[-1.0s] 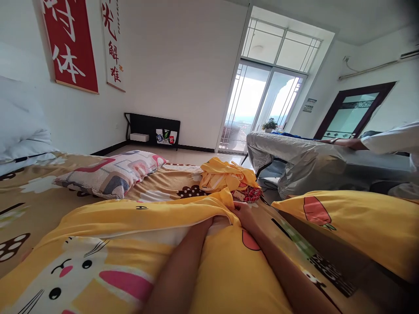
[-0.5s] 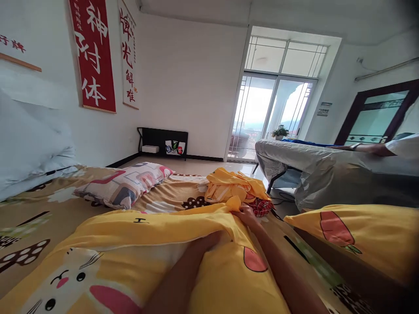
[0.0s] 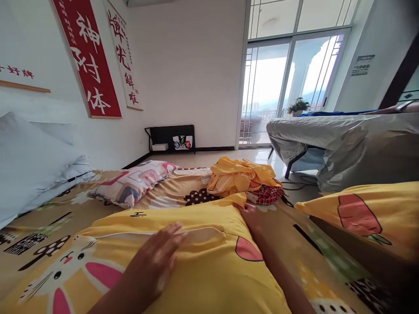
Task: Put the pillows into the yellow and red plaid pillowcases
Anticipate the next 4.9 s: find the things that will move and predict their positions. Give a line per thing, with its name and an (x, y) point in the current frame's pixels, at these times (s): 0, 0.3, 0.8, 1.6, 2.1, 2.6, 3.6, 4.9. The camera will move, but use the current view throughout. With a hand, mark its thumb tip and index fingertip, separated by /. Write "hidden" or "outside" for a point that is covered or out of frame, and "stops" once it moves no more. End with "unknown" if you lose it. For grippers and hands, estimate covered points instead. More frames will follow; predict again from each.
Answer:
pillow in yellow bunny pillowcase: (180, 262) (168, 254) (149, 253) (39, 274) (62, 267) (93, 257) (99, 243) (88, 234)
left hand: (172, 252)/(187, 236) (127, 235)/(139, 233) unknown
right hand: (235, 203)/(237, 206) (241, 193)/(248, 200) (242, 151)/(245, 156) (266, 83)/(287, 91) (229, 97)/(244, 102) (215, 84)/(228, 67) (206, 259)/(207, 259) (190, 222)/(189, 213)

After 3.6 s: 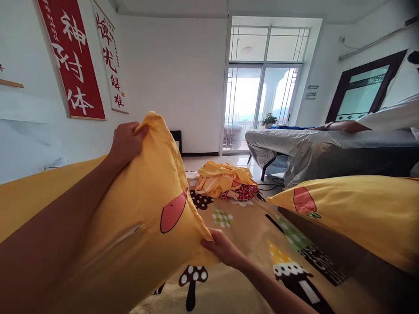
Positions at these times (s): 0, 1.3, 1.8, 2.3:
pillow in yellow bunny pillowcase: (111, 229) (91, 228) (98, 251) (93, 256)
left hand: (149, 130)/(137, 138) (155, 214)/(158, 201) (117, 216)/(107, 224) (110, 228)/(103, 240)
right hand: (199, 241)/(199, 243) (183, 215)/(182, 208) (191, 234)/(194, 233) (202, 218)/(197, 220)

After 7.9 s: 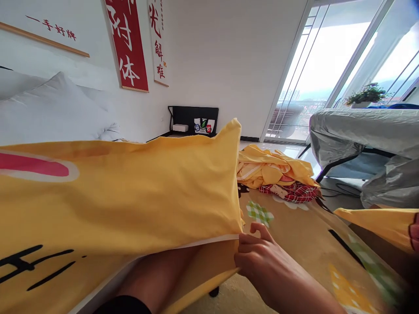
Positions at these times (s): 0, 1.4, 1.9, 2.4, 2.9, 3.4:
pillow in yellow bunny pillowcase: (111, 209) (85, 230) (71, 219) (82, 239) (207, 238) (197, 238)
right hand: (243, 260)/(241, 283) (235, 260)/(237, 275) (217, 239)/(224, 246) (194, 185)/(207, 188) (274, 180)/(302, 185) (270, 220)/(273, 217)

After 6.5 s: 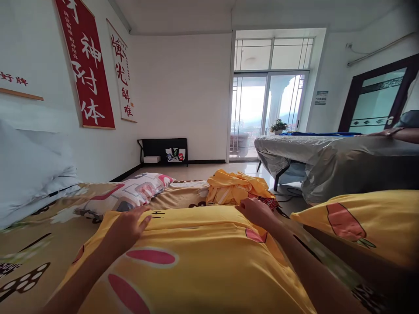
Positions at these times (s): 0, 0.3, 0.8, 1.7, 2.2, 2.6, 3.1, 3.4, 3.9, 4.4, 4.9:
pillow in yellow bunny pillowcase: (180, 257) (180, 244) (176, 239) (180, 238) (184, 237) (183, 237) (180, 242) (180, 245) (181, 246) stops
left hand: (148, 216)/(149, 211) (203, 223)/(201, 224) (214, 237)/(217, 233) (217, 239)/(218, 245) (230, 226)/(230, 232) (234, 233)/(236, 235) (236, 231)/(236, 236) (236, 235)/(234, 237) (238, 231)/(236, 235) (233, 228)/(234, 232) (231, 233)/(233, 233)

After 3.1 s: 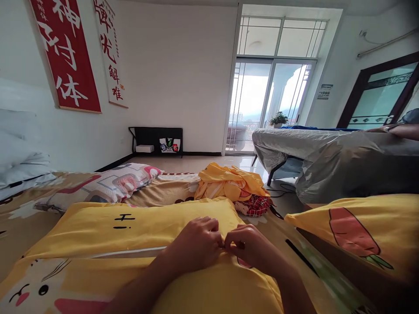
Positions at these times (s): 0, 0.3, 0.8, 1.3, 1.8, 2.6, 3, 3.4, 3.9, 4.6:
pillow in yellow bunny pillowcase: (145, 257) (147, 259) (148, 261) (147, 262) (146, 263) (147, 263) (153, 266) (155, 271) (156, 275) (146, 282)
left hand: (220, 243)/(220, 249) (220, 248)/(217, 249) (223, 242)/(220, 247) (217, 238)/(218, 242) (214, 243)/(218, 242) (216, 238)/(216, 244) (186, 233)/(181, 242) (172, 237)/(167, 246) (146, 240)/(141, 252) (96, 250)/(95, 262)
right hand: (228, 246)/(228, 255) (227, 246)/(227, 256) (230, 244)/(227, 250) (229, 242)/(229, 247) (228, 243)/(231, 247) (229, 242)/(233, 245) (230, 240)/(229, 243) (186, 262)/(177, 259) (189, 264)/(178, 266) (168, 276)/(154, 280)

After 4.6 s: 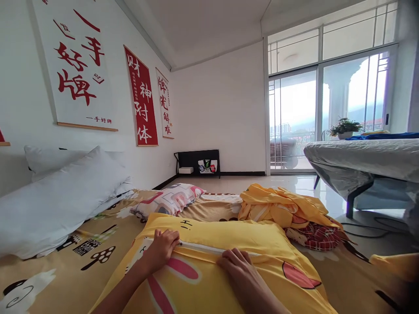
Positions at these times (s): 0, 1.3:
left hand: (178, 238)/(177, 246) (134, 236)/(134, 242)
right hand: (225, 269)/(215, 270) (176, 269)/(168, 251)

